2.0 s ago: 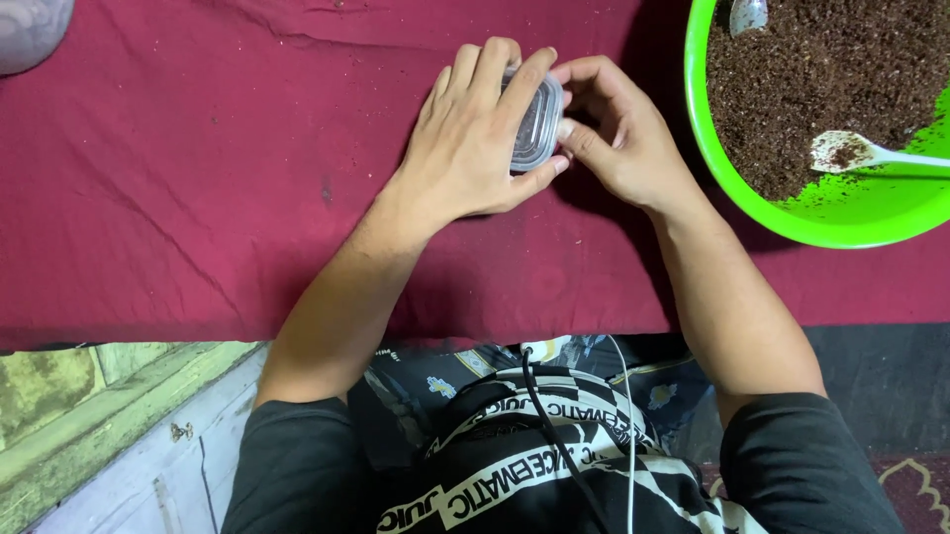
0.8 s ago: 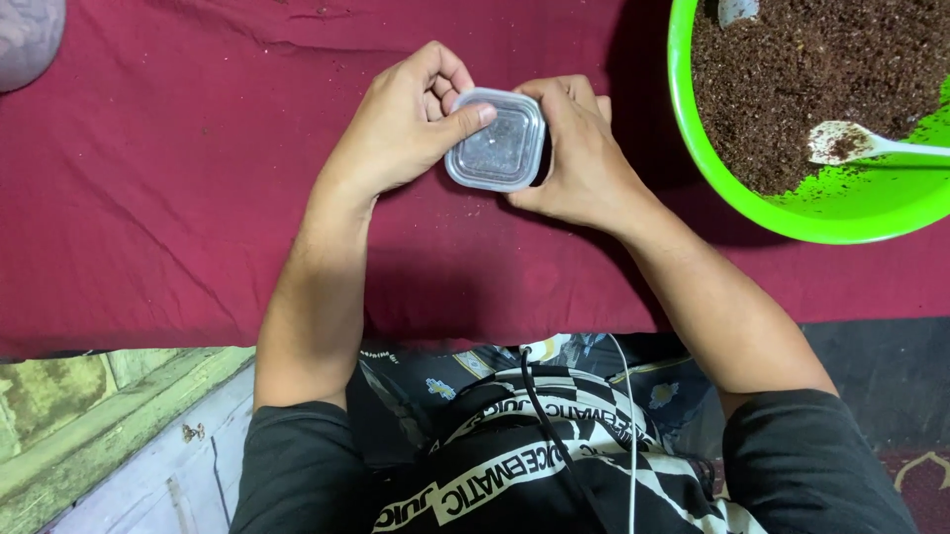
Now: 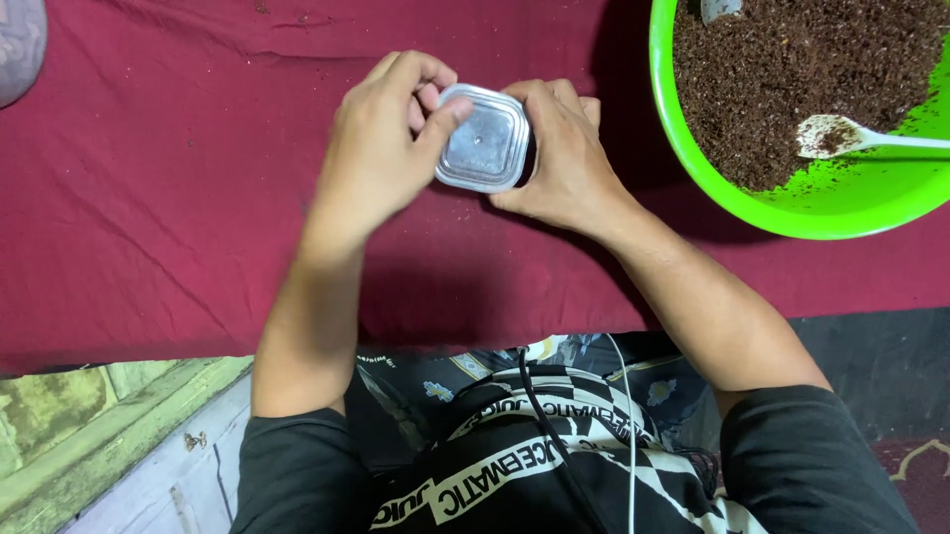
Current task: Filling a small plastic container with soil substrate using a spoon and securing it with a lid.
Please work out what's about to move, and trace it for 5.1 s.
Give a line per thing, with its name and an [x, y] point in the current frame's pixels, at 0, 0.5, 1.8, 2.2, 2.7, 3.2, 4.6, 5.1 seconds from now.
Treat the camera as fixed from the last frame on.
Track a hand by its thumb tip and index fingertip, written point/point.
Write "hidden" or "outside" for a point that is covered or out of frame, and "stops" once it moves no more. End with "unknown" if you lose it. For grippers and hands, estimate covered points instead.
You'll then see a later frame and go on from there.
small clear square container of soil: [481, 141] [494, 112] [488, 116] [486, 118] [478, 117] [474, 118] [473, 118] [473, 127]
clear square plastic lid: [479, 138] [488, 113] [491, 116] [486, 117] [479, 116] [477, 116] [473, 116] [473, 125]
left hand: [461, 105]/[451, 88] [454, 155]/[469, 114] [453, 148]/[450, 155] [497, 189]/[489, 118] [486, 158]/[484, 113] [484, 135]/[494, 157] [503, 113]/[496, 57] [516, 80]/[500, 77]
right hand: [491, 192]/[501, 105] [507, 158]/[512, 60] [508, 158]/[509, 45] [500, 159]/[516, 38] [497, 161]/[509, 84] [496, 148]/[509, 88] [491, 153]/[509, 94] [494, 165]/[501, 89]

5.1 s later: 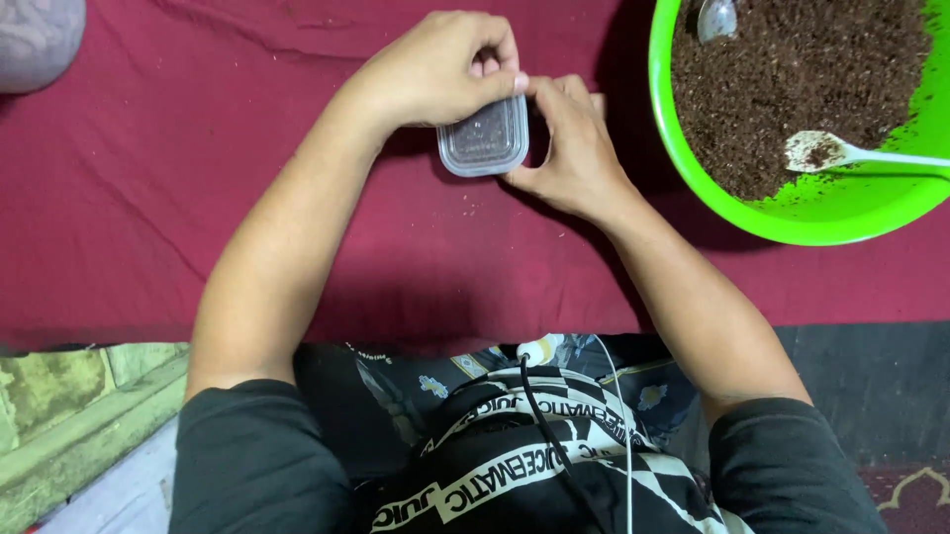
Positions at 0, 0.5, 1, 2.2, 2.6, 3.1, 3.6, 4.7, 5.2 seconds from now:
clear square plastic lid: [482, 125] [481, 126] [482, 124] [407, 128] [377, 135] [377, 144] stops
left hand: [525, 85]/[510, 81] [500, 98]/[506, 83] [508, 93]/[511, 84] [410, 87]/[378, 91] [368, 83]/[403, 58] [484, 208]/[486, 91] [450, 145]/[468, 85] [440, 86]/[450, 75] [491, 74]/[488, 78]
right hand: [501, 164]/[510, 93] [496, 160]/[507, 102] [480, 160]/[495, 93] [475, 177]/[502, 84] [545, 129]/[532, 76] [537, 93]/[537, 93] [526, 104]/[526, 74] [527, 113]/[524, 79] [516, 120]/[514, 80]

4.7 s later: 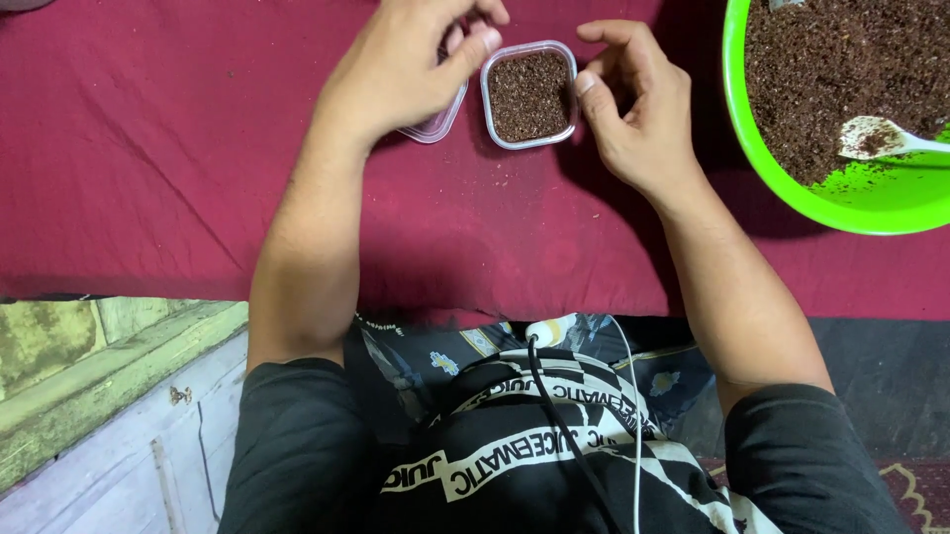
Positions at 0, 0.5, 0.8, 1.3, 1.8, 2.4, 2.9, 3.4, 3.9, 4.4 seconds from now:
left hand: [489, 36]/[500, 26] [548, 26]/[542, 31] [489, 58]/[489, 61] [495, 56]/[499, 57] [493, 74]/[526, 55] [574, 151]/[607, 8] [482, 106]/outside [512, 14]/outside [535, 160]/[485, 46] [534, 149]/[494, 36]
right hand: [582, 74]/[584, 35] [568, 81]/[571, 35] [545, 48]/[548, 38] [589, 44]/[595, 52] [502, 133]/[550, 33] [541, 144]/[569, 45] [539, 149]/[556, 50] [534, 147]/[554, 42] [542, 149]/[552, 38] [541, 153]/[555, 44]

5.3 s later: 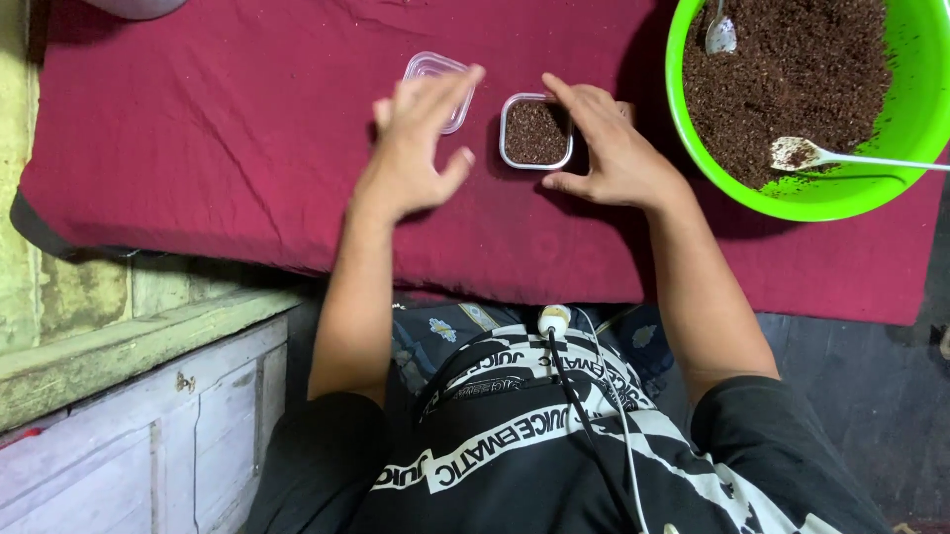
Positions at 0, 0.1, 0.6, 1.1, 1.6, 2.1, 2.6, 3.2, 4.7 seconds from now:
clear square plastic lid: [436, 92] [436, 92] [484, 53] [554, 55] [553, 101] [554, 55] [534, 124] stops
left hand: [468, 158]/[476, 68] [444, 118]/[423, 44] [458, 55]/[467, 44] [505, 65]/[508, 18] [522, 92]/[522, 27] [526, 91]/[499, 20] [515, 179]/[517, 67] [527, 170]/[524, 87] [523, 160]/[515, 79]
right hand: [544, 186]/[545, 79] [568, 176]/[553, 67] [558, 65]/[557, 17] [577, 46]/[574, 24] [596, 67]/[581, 50] [535, 129]/[610, 9] [535, 177]/[557, 78] [540, 180]/[559, 89] [551, 166]/[565, 80]

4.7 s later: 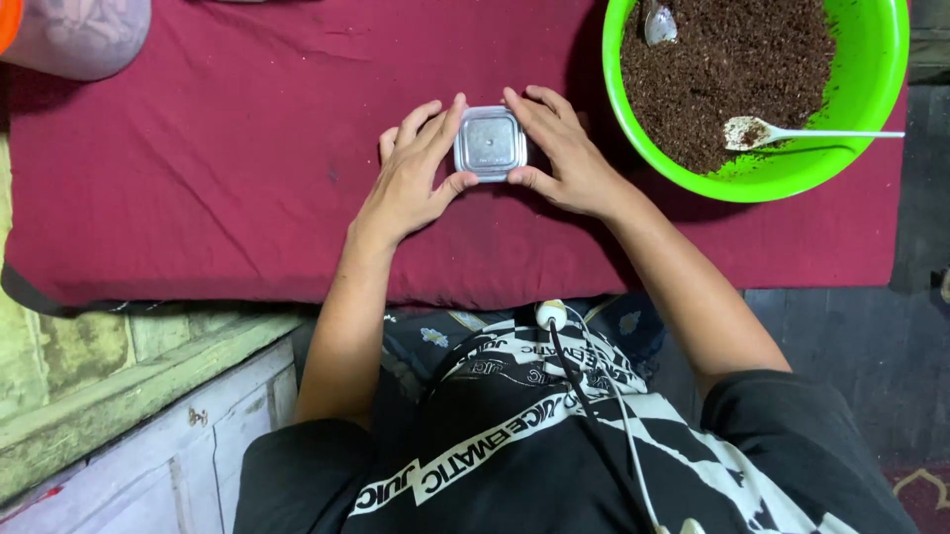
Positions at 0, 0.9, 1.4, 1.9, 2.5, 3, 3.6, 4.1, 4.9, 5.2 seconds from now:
small clear square container of soil: [490, 147] [489, 142] [513, 186] [505, 209] [505, 214] [516, 184] [500, 197] [516, 204] [330, 166] [198, 129]
clear square plastic lid: [490, 144] [489, 140] [513, 184] [505, 207] [505, 213] [517, 183] [500, 195] [516, 203] [334, 162] [204, 124]
left hand: [479, 177]/[460, 100] [491, 194]/[456, 96] [493, 211]/[480, 142] [489, 191]/[498, 165] [480, 181]/[509, 168] [478, 179]/[499, 147] [455, 189]/[465, 126] [500, 239]/[494, 169] [360, 204]/[296, 148] [223, 158]/[179, 121]
right hand: [507, 179]/[508, 94] [510, 172]/[515, 88] [536, 179]/[513, 137] [525, 173]/[518, 175] [540, 173]/[514, 161] [563, 157]/[524, 145] [536, 169]/[539, 174] [544, 158]/[541, 179] [358, 197]/[321, 106] [227, 159]/[200, 89]

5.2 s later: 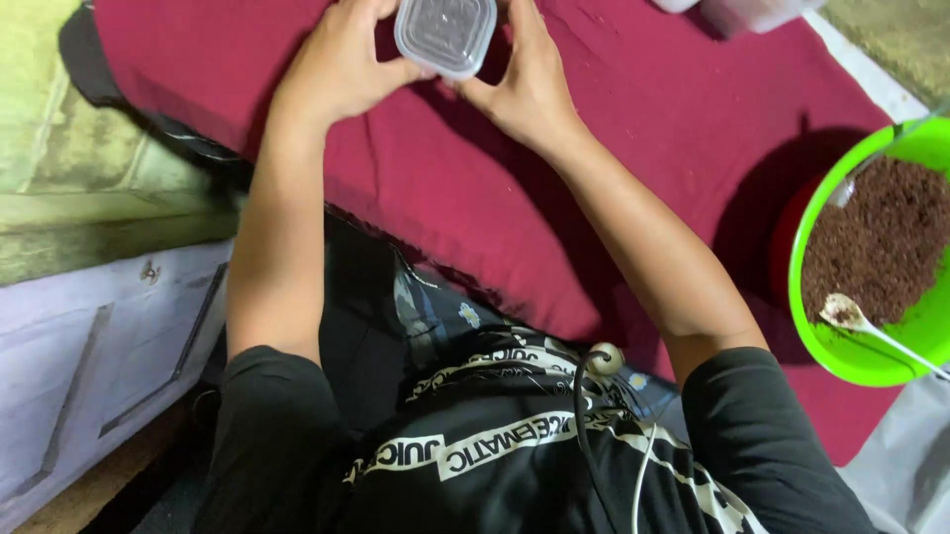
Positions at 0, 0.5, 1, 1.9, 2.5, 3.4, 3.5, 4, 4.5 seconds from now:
small clear square container of soil: [445, 34] outside outside outside outside outside stops
clear square plastic lid: [445, 30] outside outside outside outside outside stops
left hand: [433, 71]/[420, 8] [393, 28]/outside [392, 38]/outside [391, 46]/outside [361, 5]/outside [385, 26]/outside [384, 26]/outside [341, 3]/outside [563, 121]/[592, 117]
right hand: [440, 75]/outside [401, 34]/outside [402, 39]/outside [440, 22]/outside [412, 46]/outside [400, 32]/outside [400, 32]/outside [436, 52]/outside [708, 211]/[775, 144]

